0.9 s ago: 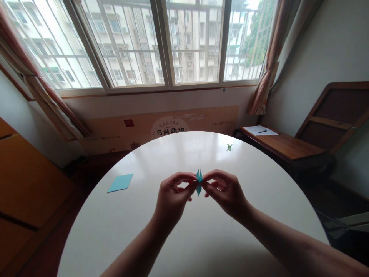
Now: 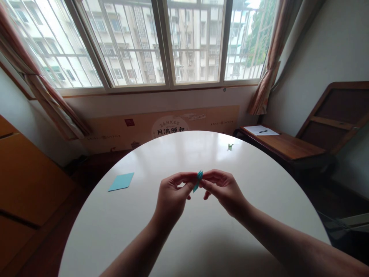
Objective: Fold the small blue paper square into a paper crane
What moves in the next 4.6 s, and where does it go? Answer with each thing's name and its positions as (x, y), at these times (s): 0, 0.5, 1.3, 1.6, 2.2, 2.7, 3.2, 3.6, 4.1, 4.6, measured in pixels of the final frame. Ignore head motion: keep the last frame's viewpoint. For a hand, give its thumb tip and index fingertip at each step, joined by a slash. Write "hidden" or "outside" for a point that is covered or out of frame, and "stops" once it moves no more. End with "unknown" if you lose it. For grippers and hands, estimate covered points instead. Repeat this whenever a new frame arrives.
left hand: (197, 181)/(199, 175) (196, 182)/(198, 175) (202, 180)/(203, 182) (203, 184)/(203, 183) (200, 181)/(199, 180) (200, 181)/(197, 180) (200, 180)/(194, 178) (200, 178)/(199, 182) stops

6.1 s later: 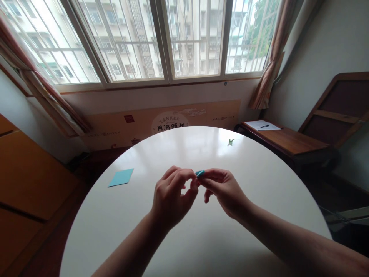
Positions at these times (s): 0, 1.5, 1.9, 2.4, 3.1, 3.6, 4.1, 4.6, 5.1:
left hand: (195, 181)/(197, 182) (196, 184)/(202, 185) (195, 180)/(196, 178) (199, 175)/(196, 179) (198, 174)/(199, 169) (196, 175)/(200, 172) (199, 177)/(199, 176) (196, 177)/(196, 179) (199, 171)/(198, 172)
right hand: (198, 180)/(196, 179) (202, 180)/(203, 179) (202, 181)/(202, 181) (199, 179)/(206, 179) (199, 180)/(201, 172) (200, 177)/(199, 177) (199, 179)/(199, 175) (197, 180)/(195, 174) (197, 178)/(199, 177)

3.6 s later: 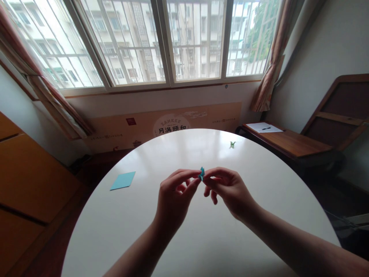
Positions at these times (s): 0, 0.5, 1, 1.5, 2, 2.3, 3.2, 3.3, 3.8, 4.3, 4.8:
left hand: (200, 179)/(203, 176) (202, 181)/(202, 180) (199, 181)/(199, 183) (202, 175)/(201, 176) (204, 179)/(202, 180) (204, 178)/(202, 180) (205, 182)/(204, 186) (203, 181)/(201, 186) (207, 184)/(201, 188) (201, 179)/(195, 180) (198, 180)/(202, 173)
right hand: (203, 181)/(202, 180) (203, 183)/(202, 179) (200, 184)/(198, 178) (200, 182)/(202, 181) (201, 179)/(202, 179) (199, 180)/(199, 185) (200, 184)/(201, 186) (200, 183)/(199, 185) (201, 184)/(199, 181) (201, 180)/(200, 181) (201, 184)/(210, 177)

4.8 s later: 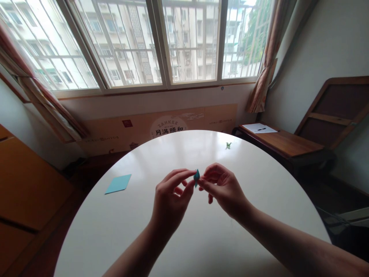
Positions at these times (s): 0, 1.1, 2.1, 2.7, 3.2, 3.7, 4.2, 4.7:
partly folded blue paper crane: (197, 178) (197, 179) (197, 180) (199, 182) (196, 179) (196, 180) (197, 190) (200, 192)
left hand: (193, 181)/(197, 174) (196, 182)/(198, 186) (198, 182)/(197, 184) (199, 184)/(198, 187) (199, 180)/(197, 185) (199, 181)/(196, 188) stops
right hand: (196, 186)/(205, 178) (198, 183)/(201, 179) (195, 185)/(204, 179) (198, 185)/(198, 188) (195, 183)/(194, 184) (194, 182)/(194, 184) (194, 190)/(197, 194) (196, 188)/(199, 194)

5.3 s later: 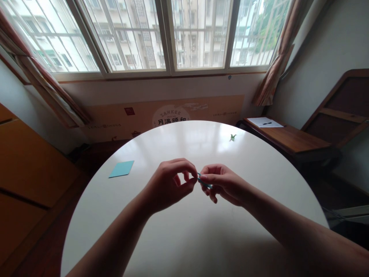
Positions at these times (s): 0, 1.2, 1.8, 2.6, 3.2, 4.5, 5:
partly folded blue paper crane: (203, 182) (206, 173) (215, 164) (202, 166) (200, 169) (196, 165) (197, 167)
left hand: (191, 180)/(195, 182) (200, 177)/(204, 178) (200, 173)/(203, 175) (200, 166)/(200, 168) (199, 166)/(199, 167) (199, 167)/(198, 172) (200, 169)/(199, 174)
right hand: (199, 178)/(202, 184) (204, 177)/(202, 175) (209, 167)/(210, 172) (202, 171)/(202, 174) (202, 172)/(203, 173) (198, 170)/(196, 172) (199, 170)/(196, 172)

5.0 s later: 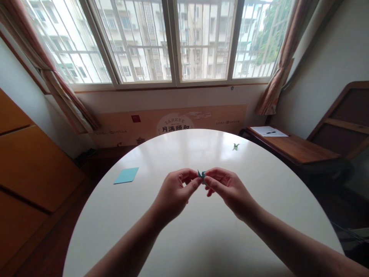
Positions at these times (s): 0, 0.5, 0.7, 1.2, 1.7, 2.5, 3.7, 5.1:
partly folded blue paper crane: (202, 176) (204, 185) (205, 190) (205, 191) (208, 185) (214, 183) (215, 181) (203, 177)
left hand: (204, 179)/(204, 184) (202, 183)/(202, 180) (199, 183)/(201, 183) (198, 189)/(200, 191) (199, 188)/(204, 191) (201, 188)/(205, 194) (202, 190)/(210, 191) (203, 174)/(202, 177)
right hand: (203, 179)/(201, 181) (203, 182)/(205, 188) (202, 186)/(205, 193) (203, 190)/(204, 194) (203, 189)/(203, 191) (209, 188)/(209, 191) (209, 184)/(209, 187) (204, 179)/(202, 182)

